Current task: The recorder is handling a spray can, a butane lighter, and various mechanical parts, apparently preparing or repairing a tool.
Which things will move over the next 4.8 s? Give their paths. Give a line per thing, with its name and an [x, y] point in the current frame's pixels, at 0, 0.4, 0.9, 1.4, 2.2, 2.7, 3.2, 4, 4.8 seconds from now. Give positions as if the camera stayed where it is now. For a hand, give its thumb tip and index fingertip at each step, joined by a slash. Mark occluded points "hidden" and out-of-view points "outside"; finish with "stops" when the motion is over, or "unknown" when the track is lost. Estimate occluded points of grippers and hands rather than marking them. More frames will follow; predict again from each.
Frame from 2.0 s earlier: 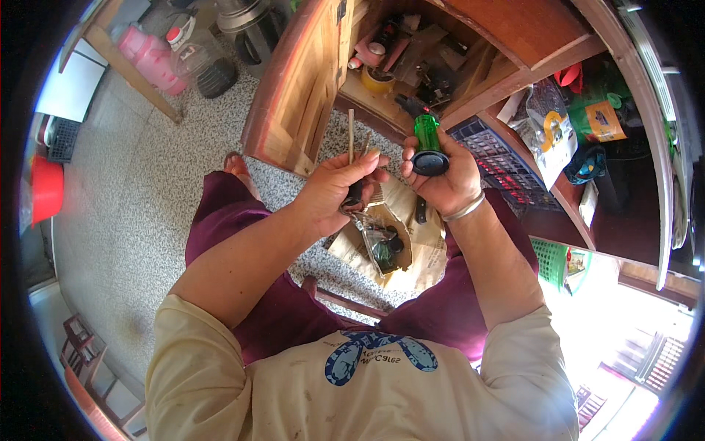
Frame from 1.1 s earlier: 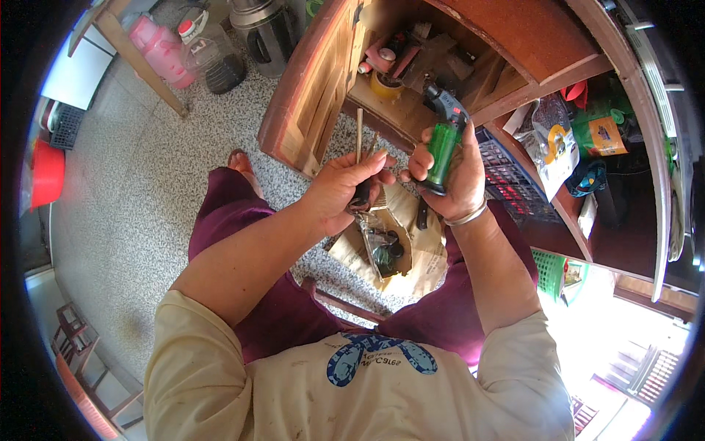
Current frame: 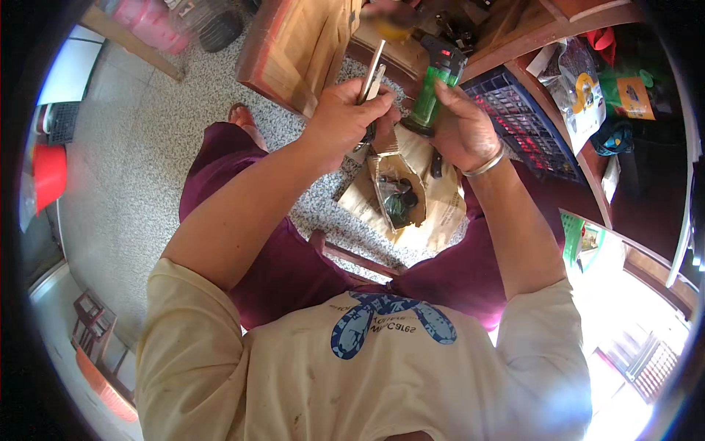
green butane torch lighter: [433, 88] [416, 73] [449, 85] [473, 92] [400, 98] [383, 94] [405, 94] [395, 67] [407, 63]
round black lighter base: [418, 128] [416, 132] [415, 136] [415, 136] [415, 136] [415, 136] [429, 142] [513, 37] [389, 75]
bunch of thin sticks and a black tool: [368, 107] [377, 92] [379, 102] [376, 104] [379, 110] [363, 101] [385, 110] [386, 92] [400, 87]
left hand: [394, 97]/[395, 94] [411, 118]/[407, 102] [375, 78]/[399, 89] [388, 94]/[394, 94] [409, 101]/[409, 110] [397, 104]/[396, 104] [405, 97]/[411, 102] [410, 63]/[421, 68] [437, 75]/[433, 71]
right hand: [447, 78]/[426, 81] [437, 69]/[400, 64] [462, 72]/[445, 71] [480, 75]/[463, 86] [431, 95]/[413, 99] [406, 148]/[416, 134] [426, 152]/[424, 138] [434, 114]/[455, 114] [438, 120]/[464, 87]

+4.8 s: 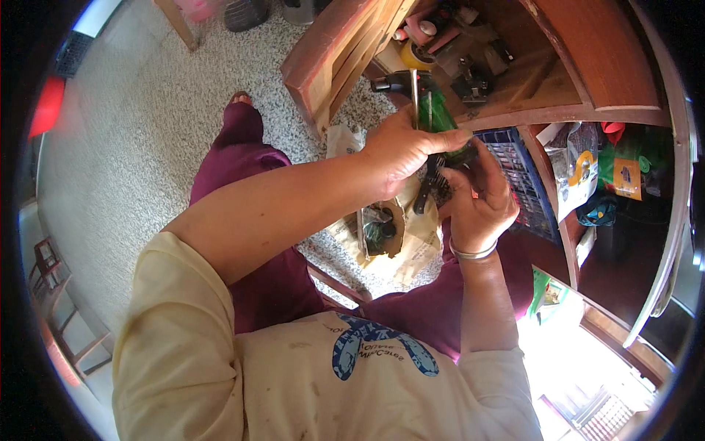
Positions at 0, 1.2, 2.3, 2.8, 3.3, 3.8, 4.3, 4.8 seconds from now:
green butane torch lighter: [433, 110] [535, 155] [505, 148] [524, 149] [520, 155] [515, 164] [509, 151] [496, 152]
round black lighter base: [459, 155] [542, 170] [477, 153] [507, 178] [513, 175] [524, 175] [565, 195] [543, 178]
bunch of thin sticks and a black tool: [420, 132] [400, 145] [417, 149] [417, 159] [421, 162] [420, 159] [419, 157] [414, 143]
left hand: [459, 131]/[454, 125] [436, 134]/[433, 144] [455, 158]/[454, 158] [444, 135]/[451, 156] [445, 136]/[456, 162] [441, 127]/[456, 158] [449, 149]/[454, 159] [452, 168]/[452, 146]
right hand: [446, 173]/[479, 148] [537, 169]/[546, 136] [507, 163]/[520, 129] [535, 165]/[536, 129] [531, 169]/[538, 133] [503, 176]/[524, 147] [503, 158]/[522, 141] [503, 144]/[506, 139]

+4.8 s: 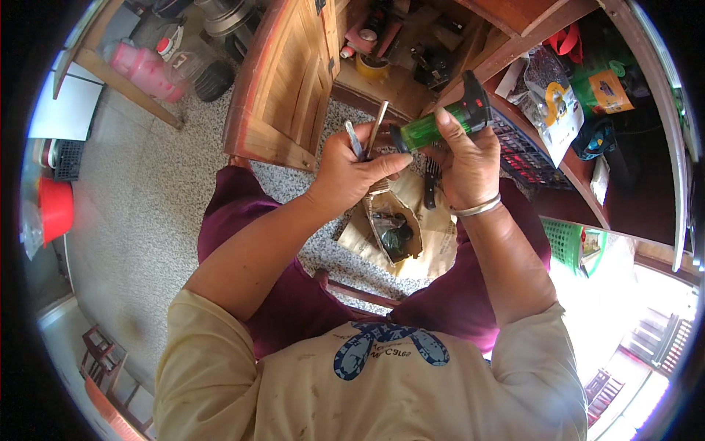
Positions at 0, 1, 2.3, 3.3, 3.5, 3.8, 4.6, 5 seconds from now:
green butane torch lighter: [441, 125] [437, 136] [447, 148] [384, 238] [384, 237] [376, 237] stops
round black lighter base: [399, 139] [390, 142] [383, 154] [369, 157] [369, 159] [367, 160] [376, 166] [368, 165]
bunch of thin sticks and a black tool: [363, 150] [364, 160] [358, 169] [343, 171] [343, 173] [342, 173] [351, 176] [343, 178]
left hand: [405, 158]/[402, 137] [385, 140]/[387, 146] [384, 157]/[390, 155] [367, 154]/[372, 159] [370, 156]/[373, 160] [367, 157]/[372, 163] [374, 160]/[378, 167] [372, 159]/[378, 166]
right hand: [446, 114]/[450, 108] [440, 114]/[437, 108] [462, 122]/[443, 123] [390, 242]/[401, 228] [391, 242]/[399, 229] [407, 233]/[408, 227] [395, 237]/[397, 228] [398, 219]/[401, 212]

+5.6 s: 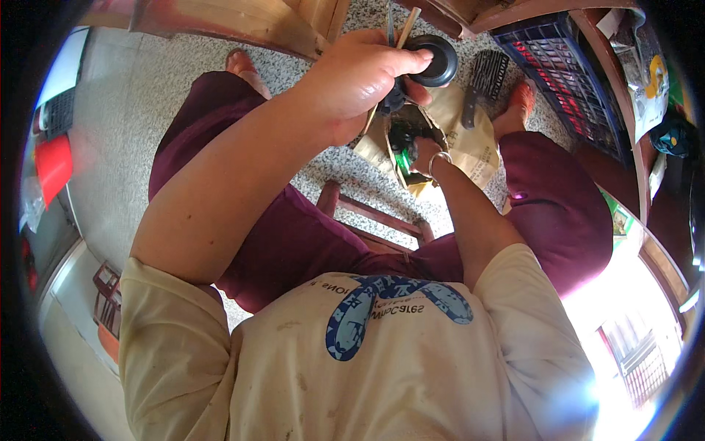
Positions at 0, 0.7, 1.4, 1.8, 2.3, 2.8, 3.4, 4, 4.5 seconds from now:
round black lighter base: [431, 61] [425, 56] [419, 57] [425, 67] [429, 75] [430, 72] [430, 73] [431, 77] [429, 83]
bunch of thin sticks and a black tool: [389, 74] [383, 69] [377, 65] [379, 66] [391, 70] [394, 56] [398, 58] [396, 64] [397, 68]
green lighter in clear plastic bag: [414, 141] [417, 127] [441, 138] [451, 146] [434, 150] [444, 152] [435, 158] [450, 159] [436, 163]
left hand: [434, 53]/[440, 65] [429, 52]/[433, 70] [425, 55]/[423, 58] [431, 64]/[423, 65] [433, 74]/[426, 72] [433, 72]/[426, 73] [433, 73]/[429, 72] [436, 77]/[431, 78] [430, 81]/[427, 79]
right hand: [411, 171]/[418, 143] [426, 130]/[427, 105] [453, 129]/[458, 105] [460, 136]/[467, 118] [456, 139]/[453, 124] [454, 138]/[455, 119] [445, 146]/[445, 133] [453, 138]/[452, 126] [431, 144]/[437, 142]

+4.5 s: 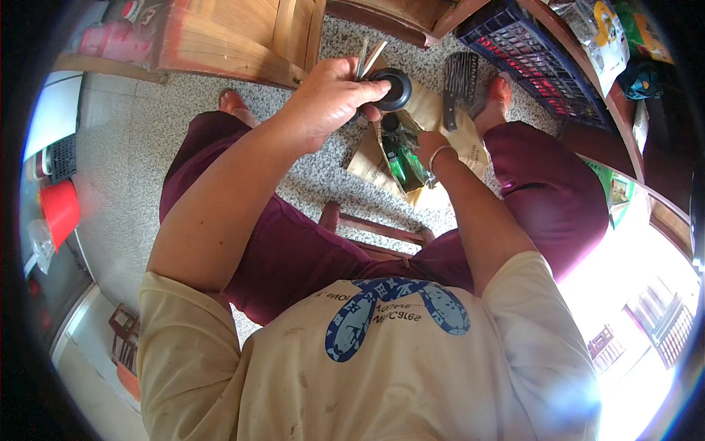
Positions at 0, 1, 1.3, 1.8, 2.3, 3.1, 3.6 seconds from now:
green butane torch lighter: [393, 161] hidden hidden [455, 137] [431, 163] [405, 162] [405, 162]
round black lighter base: [389, 89] [397, 91] [390, 81] [377, 74] [387, 77] [391, 97] [412, 124]
bunch of thin sticks and a black tool: [359, 82] [365, 90] [357, 83] [343, 86] [355, 83] [365, 92] [375, 122]
green lighter in clear plastic bag: [415, 162] [392, 150] [402, 148] [402, 148] [402, 148] [402, 148] hidden
left hand: [389, 87]/[387, 87] [396, 86]/[400, 86] [388, 79]/[391, 82] [376, 72]/[378, 73] [379, 72]/[378, 75] [390, 93]/[389, 95] [396, 115]/[395, 121]
right hand: [417, 151]/[423, 149] [398, 168]/[398, 149] [404, 165]/[406, 151] [465, 140]/[455, 120] [432, 163]/[420, 143] [414, 123]/[406, 107] [412, 118]/[403, 109]

